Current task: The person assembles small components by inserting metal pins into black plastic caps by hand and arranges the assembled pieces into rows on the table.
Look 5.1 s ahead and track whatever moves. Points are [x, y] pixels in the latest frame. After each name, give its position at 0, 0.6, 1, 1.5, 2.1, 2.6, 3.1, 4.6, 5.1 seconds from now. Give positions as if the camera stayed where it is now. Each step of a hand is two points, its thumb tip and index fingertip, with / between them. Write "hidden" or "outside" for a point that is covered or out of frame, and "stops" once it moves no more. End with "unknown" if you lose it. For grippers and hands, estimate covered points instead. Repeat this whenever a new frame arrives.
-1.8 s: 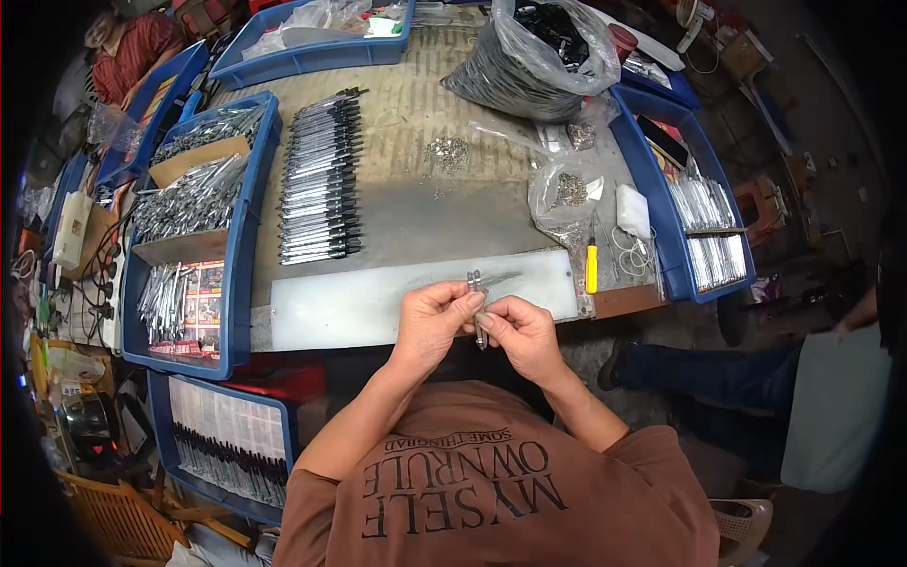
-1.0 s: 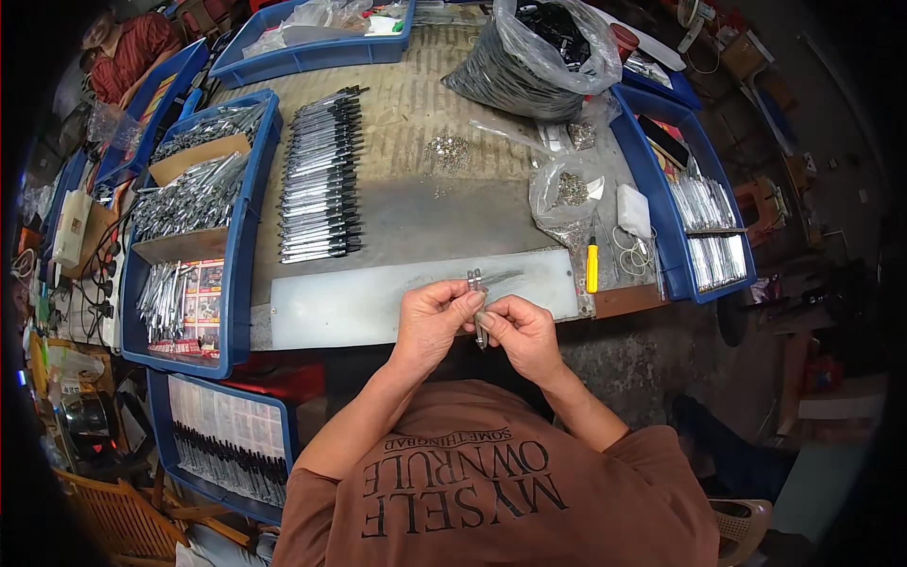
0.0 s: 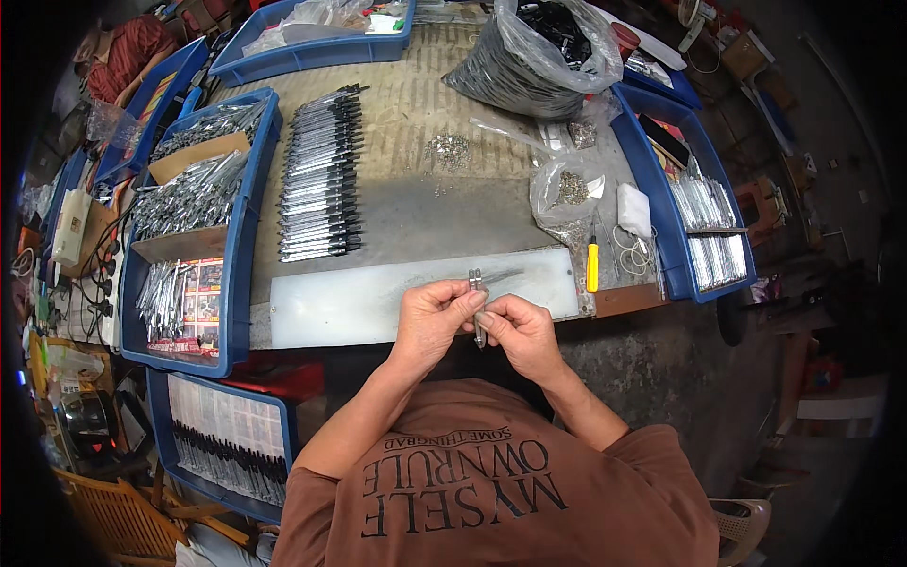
pair of silver metal compass legs: [478, 308] [477, 332] [480, 300] [468, 276] [460, 276] [463, 279] [465, 282] [464, 314] [462, 312]
black plastic cap: hidden hidden hidden hidden hidden [571, 53] [529, 214] [484, 308] [483, 306]
left hand: [481, 292]/[484, 291] [488, 325]/[480, 329] [485, 301]/[483, 294] [466, 282]/[461, 277] [461, 282]/[452, 281] [462, 280]/[457, 279] [464, 283]/[458, 276] [465, 318]/[462, 308] [463, 313]/[461, 304]
right hand: [482, 313]/[480, 321] [495, 309]/[498, 302] [496, 289]/[503, 292] [503, 245]/[508, 251] [556, 51]/[553, 48] [586, 67]/[581, 58] [546, 208]/[544, 203] [494, 291]/[506, 306] [488, 319]/[491, 298]

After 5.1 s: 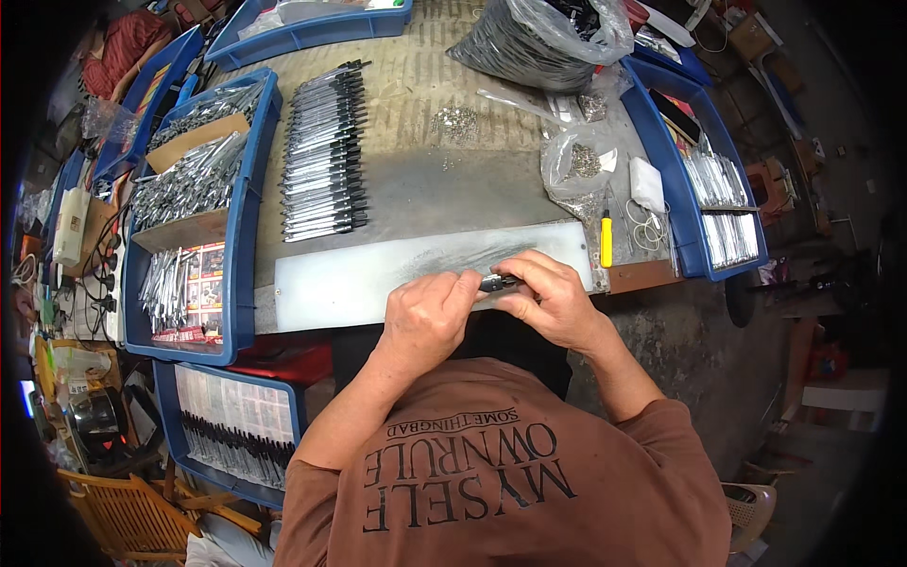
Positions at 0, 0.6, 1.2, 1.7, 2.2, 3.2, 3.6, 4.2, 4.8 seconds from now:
pair of silver metal compass legs: [475, 288] [486, 298] [486, 293] [482, 281] [475, 269] stops
right hand: [501, 295]/[504, 273] [506, 307]/[509, 287] [504, 302]/[507, 278] [518, 290]/[516, 256] [596, 198]/[595, 190] [585, 167]/[585, 167] [586, 162]/[584, 160] [559, 230]/[562, 230] [563, 240]/[566, 238]

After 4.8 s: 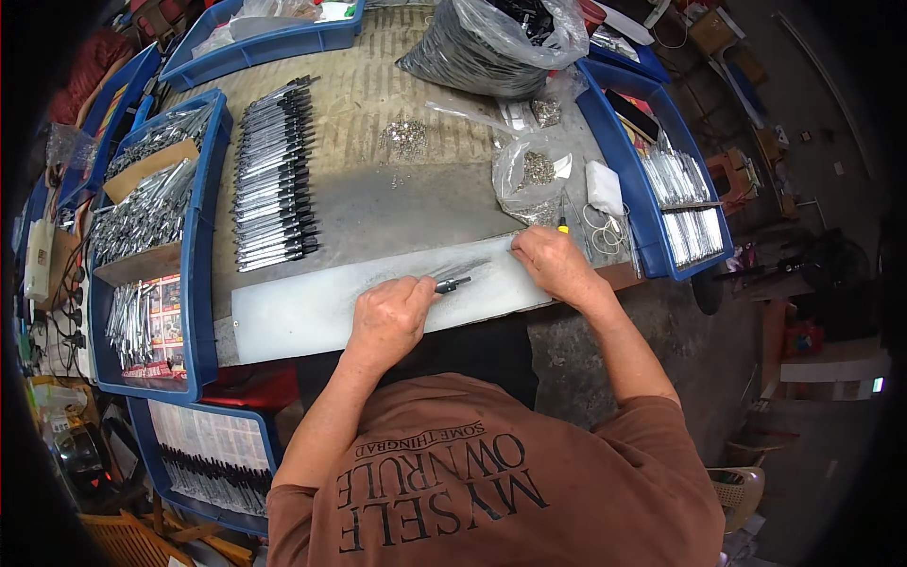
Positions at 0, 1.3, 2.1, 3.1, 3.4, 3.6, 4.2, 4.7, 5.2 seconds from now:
right hand: [519, 251]/[522, 249] [461, 280]/[472, 274] [537, 178]/[540, 178] [491, 245]/[491, 244] [462, 284]/[466, 279] [461, 286]/[466, 282] [465, 287]/[469, 286] [462, 289]/[471, 274] [455, 282]/[457, 272]

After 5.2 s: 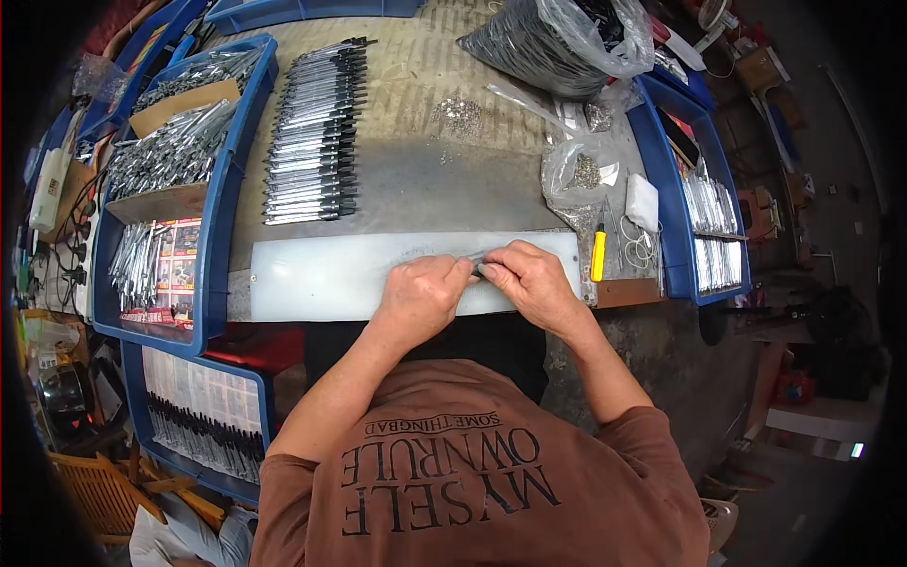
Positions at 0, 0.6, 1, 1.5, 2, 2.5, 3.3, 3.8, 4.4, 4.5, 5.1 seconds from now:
pair of silver metal compass legs: hidden hidden [363, 182] [315, 89] [323, 83] hidden hidden hidden hidden hidden hidden
black plastic cap: [478, 269] [476, 274] [377, 178] [341, 86] [348, 82] hidden hidden hidden hidden hidden hidden
silver metal compass leg: hidden hidden hidden hidden hidden hidden hidden hidden [194, 218] [206, 222] [402, 251]
left hand: [472, 279]/[464, 270] [467, 281]/[460, 274] [366, 196]/[362, 179] [321, 99]/[331, 87] [330, 92]/[340, 79] [327, 93]/[337, 79] [150, 250]/[143, 243] [173, 265]/[169, 262] [197, 242]/[199, 225] [209, 247]/[211, 229] [412, 261]/[412, 263]
right hand: [489, 269]/[491, 260] [483, 268]/[489, 266] [481, 258]/[482, 247] [485, 260]/[483, 253] [485, 261]/[484, 254] [485, 258]/[485, 254] [496, 250]/[492, 246] [495, 250]/[493, 247] [493, 253]/[491, 250] [490, 254]/[489, 250] [435, 282]/[423, 296]

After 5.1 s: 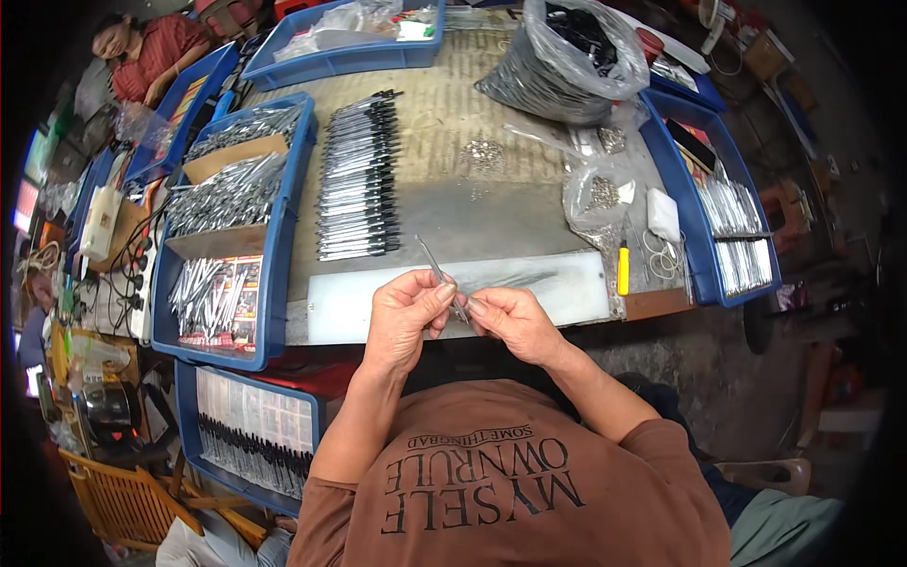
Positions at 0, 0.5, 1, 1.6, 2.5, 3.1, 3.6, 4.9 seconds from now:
silver metal compass leg: [441, 278] [468, 283] [421, 287] [434, 285] [450, 287] [517, 288] [508, 295] [499, 303]
silver metal compass leg: hidden hidden hidden hidden [688, 150] [544, 287] [513, 295] [503, 305]
left hand: [450, 286]/[450, 287] [467, 276]/[471, 272] [420, 275]/[419, 279] [432, 274]/[428, 280] [453, 279]/[449, 286] [521, 277]/[524, 267] [509, 288]/[514, 281] [501, 291]/[502, 293]
right hand: [471, 303]/[462, 317] [494, 303]/[485, 325] [613, 263]/[601, 257] [714, 184]/[711, 181] [692, 169]/[692, 169] [546, 291]/[543, 282] [517, 302]/[515, 294] [525, 292]/[527, 283]

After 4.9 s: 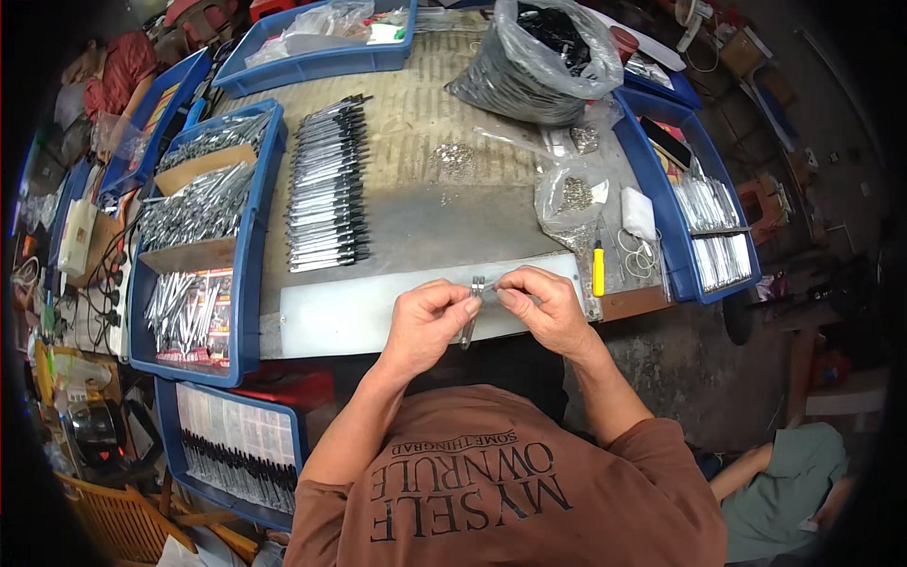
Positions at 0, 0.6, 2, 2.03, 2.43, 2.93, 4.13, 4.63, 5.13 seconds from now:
silver metal compass leg: [471, 310] [473, 292] [461, 278] [462, 278] [462, 283] [473, 304] [477, 324] [477, 333] [477, 335]
silver metal compass leg: [475, 312] [477, 294] [463, 282] [465, 281] [463, 288] [474, 310] [478, 328] [478, 337] [478, 339]
black plastic cap: hidden hidden hidden hidden [515, 238] [514, 289] [486, 323] [486, 332] [491, 332]
left hand: [472, 298]/[474, 300] [479, 300]/[477, 288] [454, 287]/[451, 284] [454, 285]/[452, 282] [459, 286]/[456, 281] [468, 308]/[467, 297] [467, 332]/[470, 316] [471, 339]/[469, 328] [472, 339]/[468, 329]
right hand: [497, 298]/[499, 289] [487, 281]/[493, 289] [562, 63]/[560, 60] [559, 71]/[557, 69] [525, 231]/[514, 224] [516, 291]/[509, 281] [491, 312]/[492, 321] [490, 330]/[495, 321] [495, 340]/[497, 320]

